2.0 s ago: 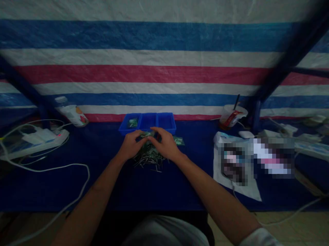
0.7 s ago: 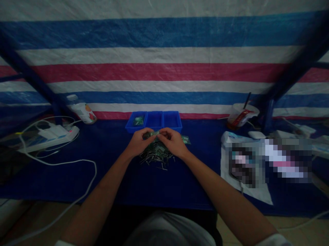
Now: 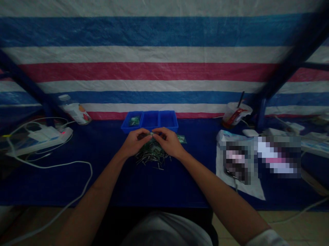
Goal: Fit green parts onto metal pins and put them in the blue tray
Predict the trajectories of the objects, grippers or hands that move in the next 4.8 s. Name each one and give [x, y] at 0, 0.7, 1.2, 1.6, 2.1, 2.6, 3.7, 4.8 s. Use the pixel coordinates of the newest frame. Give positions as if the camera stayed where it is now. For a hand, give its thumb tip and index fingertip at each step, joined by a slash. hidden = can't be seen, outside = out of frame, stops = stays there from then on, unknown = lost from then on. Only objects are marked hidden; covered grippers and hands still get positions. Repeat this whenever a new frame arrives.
small clear packet of green parts: [152, 135] [151, 135] [152, 136] [153, 135] [153, 135] [152, 134] [133, 122] [133, 122]
left hand: [152, 136]/[151, 136] [152, 136]/[151, 137] [151, 135]/[149, 137] [151, 134]/[151, 137] [152, 136]/[151, 137] [151, 134]/[150, 133] [135, 128]/[134, 124] [153, 135]/[153, 134]
right hand: [153, 135]/[151, 133] [152, 137]/[151, 136] [151, 138]/[150, 137] [151, 138]/[150, 138] [151, 139]/[150, 136] [151, 140]/[152, 141] [152, 148]/[154, 143] [155, 133]/[155, 129]

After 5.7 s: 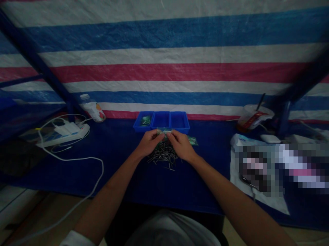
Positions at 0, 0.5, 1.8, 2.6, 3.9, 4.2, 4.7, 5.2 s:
small clear packet of green parts: [165, 132] [164, 133] [147, 120] stops
fuller packet of bright green parts: [153, 143] [153, 143] [153, 143] [154, 144] [161, 136] [162, 137] [159, 136] [159, 137]
left hand: [166, 134]/[165, 138] [166, 135]/[163, 140] [143, 124]/[141, 123] [154, 137]/[152, 139] [163, 137]/[161, 138] stops
right hand: [167, 133]/[170, 142] [166, 134]/[169, 142] [175, 136]/[172, 136] [172, 136]/[170, 137] [164, 141]/[168, 144] stops

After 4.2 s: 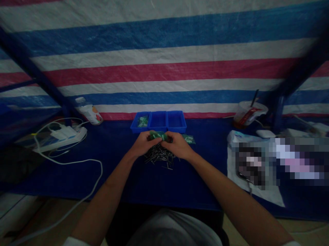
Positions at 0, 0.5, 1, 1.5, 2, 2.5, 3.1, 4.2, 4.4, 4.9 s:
left hand: [162, 139]/[159, 139] [160, 138]/[159, 138] [160, 139]/[159, 139] [157, 140]/[160, 140] [158, 137]/[160, 134] [158, 137]/[159, 128] stops
right hand: [162, 142]/[167, 144] [161, 142]/[166, 144] [161, 142]/[164, 145] [160, 143]/[163, 145] [160, 140]/[163, 143] [161, 139]/[165, 143] [162, 138]/[163, 139] [163, 135]/[164, 138] [162, 136]/[163, 138] [163, 137]/[162, 136]

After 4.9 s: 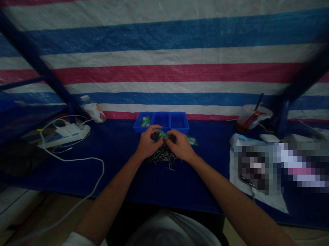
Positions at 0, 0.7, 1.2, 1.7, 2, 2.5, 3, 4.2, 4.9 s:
fuller packet of bright green parts: [163, 135] [162, 137] [164, 137] [163, 133] [164, 133] [164, 132] [163, 133] [159, 131] [144, 122]
left hand: [161, 139]/[162, 128] [162, 139]/[163, 128] [163, 137]/[162, 129] [163, 133]/[160, 126] [163, 131]/[161, 126] [164, 136]/[161, 125] [165, 138]/[163, 126] [162, 135]/[159, 126] [145, 127]/[144, 122]

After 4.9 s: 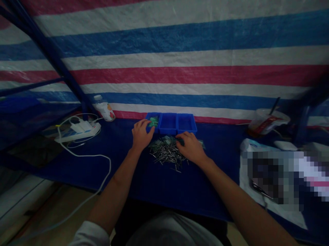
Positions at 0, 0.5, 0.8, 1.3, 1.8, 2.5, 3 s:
small clear packet of green parts: [169, 141] [168, 141] [169, 138] [172, 133] [171, 134] [167, 132] [154, 120]
left hand: [153, 127]/[152, 123] [166, 141]/[167, 138] [167, 140]/[168, 136] [170, 136]/[169, 129] [170, 136]/[168, 128] [168, 134]/[165, 126] [148, 117]/[145, 114]
right hand: [177, 141]/[175, 138] [172, 144]/[170, 141] [173, 142]/[170, 140] [174, 136]/[175, 127] [174, 136]/[174, 137] [175, 135]/[173, 136] [191, 138]/[189, 138]

